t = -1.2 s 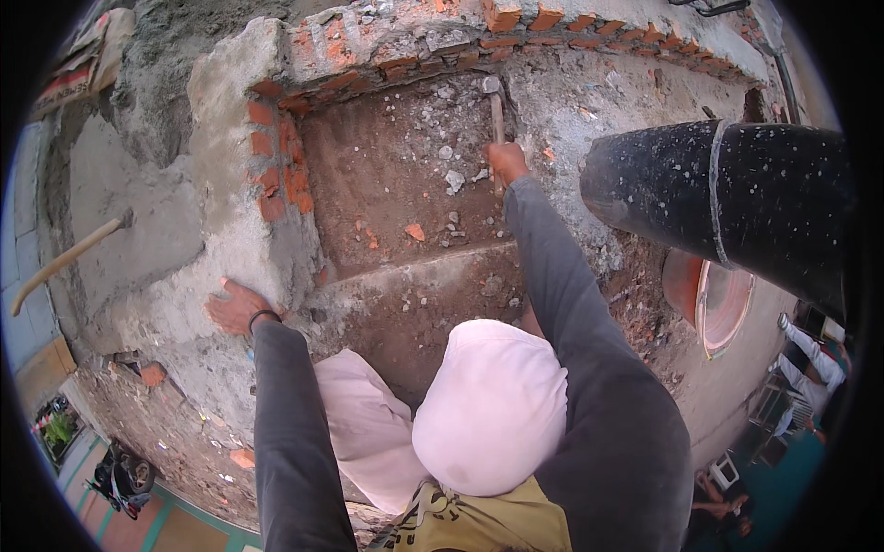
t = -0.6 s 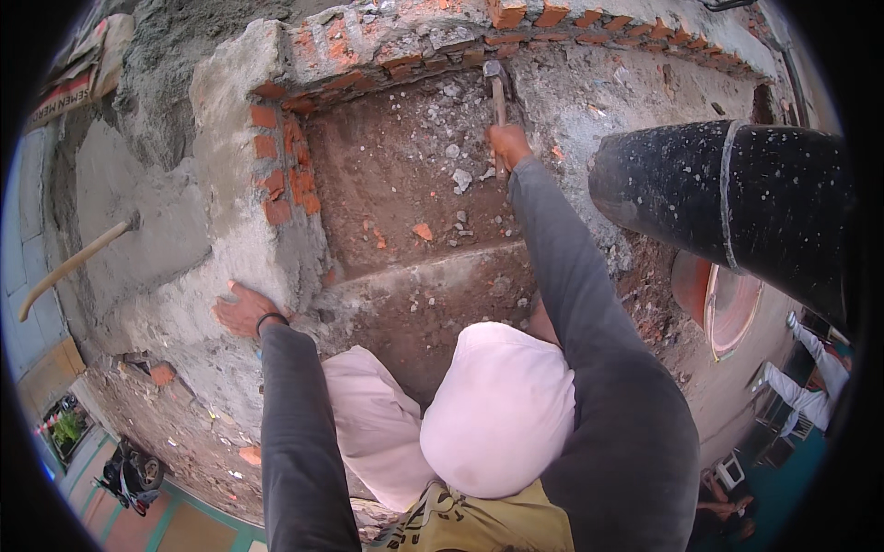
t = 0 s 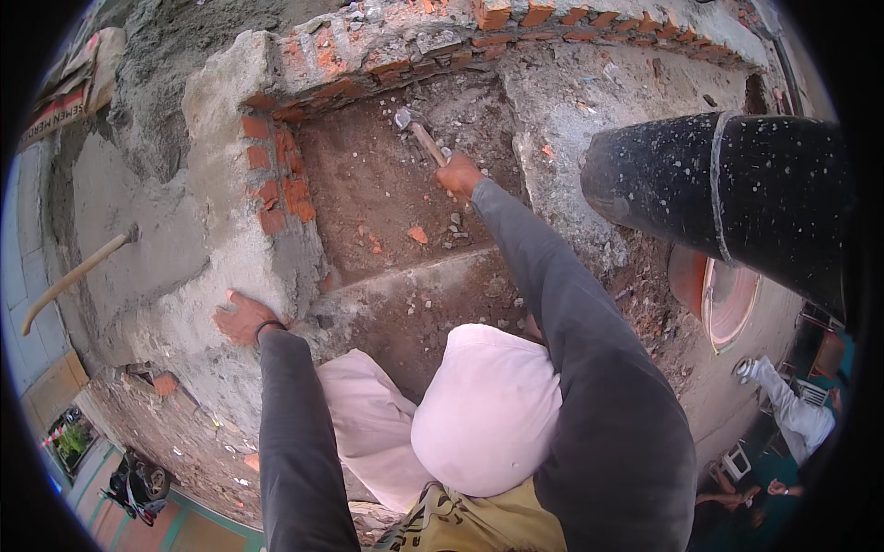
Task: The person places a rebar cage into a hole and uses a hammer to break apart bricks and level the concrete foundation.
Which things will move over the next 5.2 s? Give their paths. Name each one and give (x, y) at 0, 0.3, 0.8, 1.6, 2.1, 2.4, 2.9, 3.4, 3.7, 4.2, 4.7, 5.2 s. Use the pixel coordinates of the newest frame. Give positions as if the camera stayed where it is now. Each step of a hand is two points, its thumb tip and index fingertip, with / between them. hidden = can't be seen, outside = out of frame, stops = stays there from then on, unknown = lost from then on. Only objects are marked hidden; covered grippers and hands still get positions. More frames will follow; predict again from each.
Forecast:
wooden-handled hammer: (425, 141) (493, 122) (494, 108) (478, 131) (422, 281) (449, 333) (631, 447) (532, 398) (504, 380) stops
left hand: (229, 288)/(220, 307) (229, 289)/(218, 309) (228, 285)/(217, 304) (233, 306)/(221, 321) (233, 295)/(221, 311) (218, 295)/(223, 298) outside/(300, 546) outside outside unknown
right hand: (445, 170)/(453, 168) (472, 155)/(475, 159) (479, 137)/(478, 140) (478, 167)/(491, 163) (446, 316)/(465, 320) (477, 404)/(488, 401) outside/(596, 546) (534, 462)/(543, 451) outside/(607, 546) unknown

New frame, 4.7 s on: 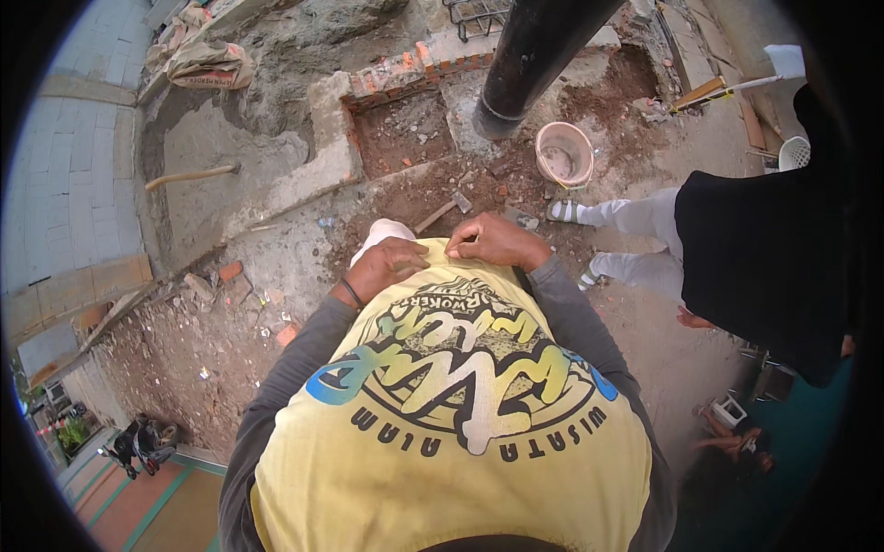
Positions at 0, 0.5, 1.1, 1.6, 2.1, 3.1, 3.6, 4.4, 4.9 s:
left hand: (420, 277)/(425, 267) (443, 308)/(448, 294) (472, 284)/(481, 273) (489, 276)/(486, 267) (493, 280)/(497, 263) (446, 225)/(444, 233) (351, 321)/(346, 318) (378, 271)/(375, 267) (363, 264)/(362, 261)
right hand: (459, 253)/(458, 249) (499, 283)/(496, 278) (518, 284)/(513, 276) (525, 289)/(520, 278) (523, 282)/(526, 270) (570, 276)/(561, 271) (600, 284)/(593, 288) (535, 404)/(533, 402) (523, 416)/(520, 410)

